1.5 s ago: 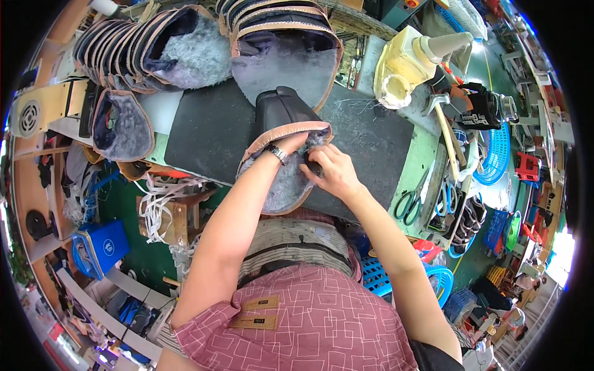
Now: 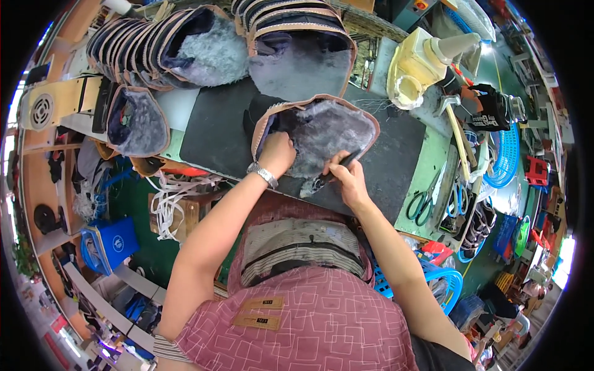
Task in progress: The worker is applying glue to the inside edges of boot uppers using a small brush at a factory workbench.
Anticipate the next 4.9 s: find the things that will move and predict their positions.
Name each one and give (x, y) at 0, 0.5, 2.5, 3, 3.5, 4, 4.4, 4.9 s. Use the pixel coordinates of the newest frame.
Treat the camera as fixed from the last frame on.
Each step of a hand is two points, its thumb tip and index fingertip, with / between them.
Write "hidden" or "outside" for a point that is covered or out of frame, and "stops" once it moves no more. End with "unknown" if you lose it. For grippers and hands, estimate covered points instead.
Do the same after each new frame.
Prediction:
small black-handled glue brush: (332, 173) (335, 177) (321, 129) (330, 138) (426, 92) (352, 143) (353, 164) (342, 147)
black fur-lined boot upper with tan trim: (314, 141) (314, 142) (147, 121) stops
black fur-lined boot upper with tan trim: (302, 63) (302, 63) (279, 149) (283, 149) (279, 155) (276, 155) (283, 154) (292, 146)
left hand: (291, 142)/(286, 146) (295, 171)/(296, 160) (320, 169)/(325, 151) (321, 161)/(312, 139) (311, 133)/(305, 136) (303, 131)/(300, 125) (313, 144)/(308, 131) (324, 116)/(322, 114)
right hand: (330, 167)/(331, 167) (330, 176)/(334, 176) (328, 133)/(327, 126) (330, 142)/(324, 134) (426, 92)/(428, 91) (351, 146)/(354, 140) (351, 157)/(357, 164) (332, 148)/(344, 144)

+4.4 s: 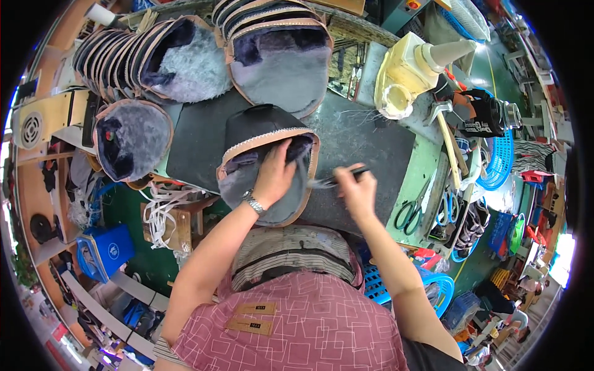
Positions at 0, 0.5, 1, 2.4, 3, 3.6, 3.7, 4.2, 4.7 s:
small black-handled glue brush: (338, 178) (325, 163) (405, 130) (294, 180) (306, 190) (332, 170) (366, 104) hidden hidden
black fur-lined boot upper with tan trim: (268, 167) (277, 158) (267, 162) (281, 145) (287, 150) (287, 148) (285, 145) (143, 151) (134, 141)
black fur-lined boot upper with tan trim: (280, 69) (280, 69) (280, 69) (280, 69) (280, 69) (280, 69) (280, 69) (276, 75) (267, 146)
left hand: (296, 158)/(291, 145) (308, 128)/(307, 125) (304, 185)/(317, 164) (255, 156)/(252, 153) (267, 155)/(262, 157) (272, 188)/(272, 172) (272, 191)/(276, 171) (104, 173)/(97, 165) (215, 170)/(218, 149)
right hand: (336, 171)/(342, 177) (315, 164)/(327, 160) (400, 132)/(405, 132) (293, 160)/(294, 170) (300, 199)/(310, 186) (331, 151)/(336, 157) (351, 88)/(356, 87) (285, 36)/(286, 35) (291, 117)/(294, 109)

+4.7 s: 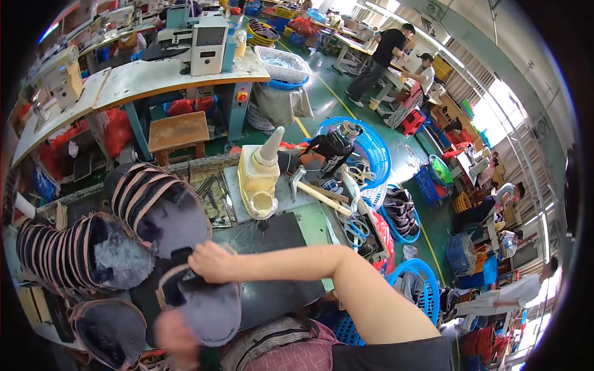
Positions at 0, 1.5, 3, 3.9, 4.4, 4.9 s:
small black-handled glue brush: hidden (270, 195) (233, 286) (280, 199) (241, 301) (243, 305)
black fur-lined boot upper with tan trim: (202, 297) (207, 311) (218, 301) (205, 271) (218, 292) (220, 285)
left hand: (183, 331)/(175, 317) (231, 296)/(226, 295) (216, 271)/(211, 271) (187, 287)/(178, 267) (206, 309)/(203, 310) (222, 314)/(218, 304)
right hand: (202, 270)/(201, 264) (268, 197)/(269, 196) (232, 292)/(231, 284) (282, 190)/(282, 198) (237, 294)/(238, 296) (240, 305)/(244, 303)

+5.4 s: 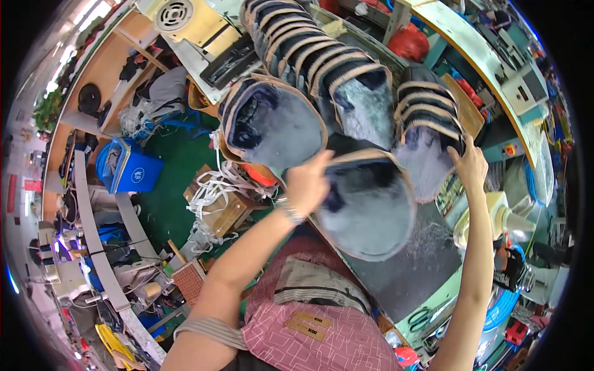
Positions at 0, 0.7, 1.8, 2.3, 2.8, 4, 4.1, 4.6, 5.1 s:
small black-handled glue brush: hidden hidden hidden (408, 203) hidden (478, 240) (480, 248) (396, 245) (434, 255)
black fur-lined boot upper with tan trim: (364, 202) (267, 147) (244, 105) (240, 98) stops
black fur-lined boot upper with tan trim: (426, 161) (426, 161) (422, 163) (382, 214) (376, 215) (374, 215) (371, 214) (373, 215) (378, 213)
left hand: (321, 174)/(330, 153) (228, 110)/(233, 91) (211, 87)/(205, 64) (365, 225)/(378, 217) (390, 246)/(399, 238) (408, 214)/(403, 210) (403, 210)/(400, 204) (405, 216)/(403, 212) (414, 211)/(411, 204)
right hand: (452, 149)/(465, 136) (449, 141)/(453, 119) (448, 143)/(449, 134) (414, 208)/(418, 202) (409, 231)/(411, 226) (478, 239)/(477, 240) (488, 246)/(482, 249) (385, 246)/(396, 248) (431, 251)/(434, 253)

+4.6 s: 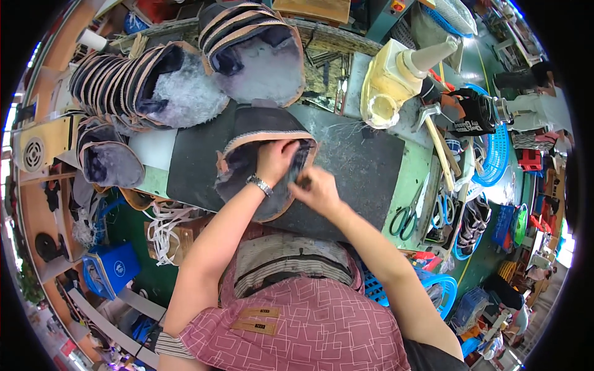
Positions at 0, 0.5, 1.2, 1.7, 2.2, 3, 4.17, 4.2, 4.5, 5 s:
small black-handled glue brush: (301, 178) (346, 160) (406, 112) (361, 154) (298, 175) (272, 196) (295, 200) (304, 191) (292, 177) (274, 156)
black fur-lined boot upper with tan trim: (265, 165) (275, 158) (263, 160) (279, 127) (281, 151) (270, 163) (283, 156) (286, 156) (281, 138) (125, 166)
left hand: (295, 143)/(292, 140) (305, 131)/(300, 125) (301, 149)/(315, 120) (274, 168)/(269, 154) (273, 190)/(276, 176) (246, 173)/(244, 170) (257, 188)/(259, 174) (257, 197)/(258, 176) (224, 145)/(214, 126) (89, 172)/(81, 165)
right hand: (291, 186)/(302, 180) (338, 159)/(343, 158) (403, 110)/(403, 113) (387, 134)/(366, 143) (298, 158)/(298, 171) (265, 188)/(270, 193) (286, 196)/(293, 193) (300, 190)/(304, 186) (266, 39)/(263, 14) (256, 42)/(246, 27)

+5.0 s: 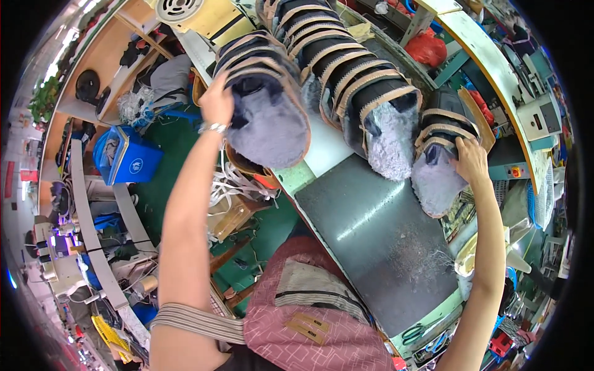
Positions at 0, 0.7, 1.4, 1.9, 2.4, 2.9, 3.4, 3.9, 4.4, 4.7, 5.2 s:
small black-handled glue brush: (416, 256) (411, 222) (421, 238) (452, 279) (397, 265) (409, 270) (405, 277) (404, 264) (446, 292) (443, 285) (429, 278)
black fur-lined boot upper with tan trim: (440, 176) (386, 234) (381, 239) (375, 234) (374, 235) (371, 233) (371, 235) (367, 233) (374, 234) (380, 234) (378, 231)
left hand: (228, 87)/(226, 72) (386, 265)/(393, 258) (383, 269)/(394, 261) (395, 256)/(398, 247) (397, 240)/(398, 233) (394, 233)/(394, 227) (394, 236)/(395, 231) (391, 234)/(390, 230) (393, 255)/(401, 243) (410, 237)/(410, 233) (400, 253)/(396, 249)
right hand: (455, 156)/(460, 140) (415, 231)/(421, 223) (415, 241)/(419, 242) (445, 277)/(448, 265) (390, 265)/(398, 267) (402, 267)/(411, 268) (399, 278)/(404, 278) (395, 262)/(398, 262) (450, 290)/(448, 291) (446, 283)/(444, 284) (425, 274)/(430, 278)

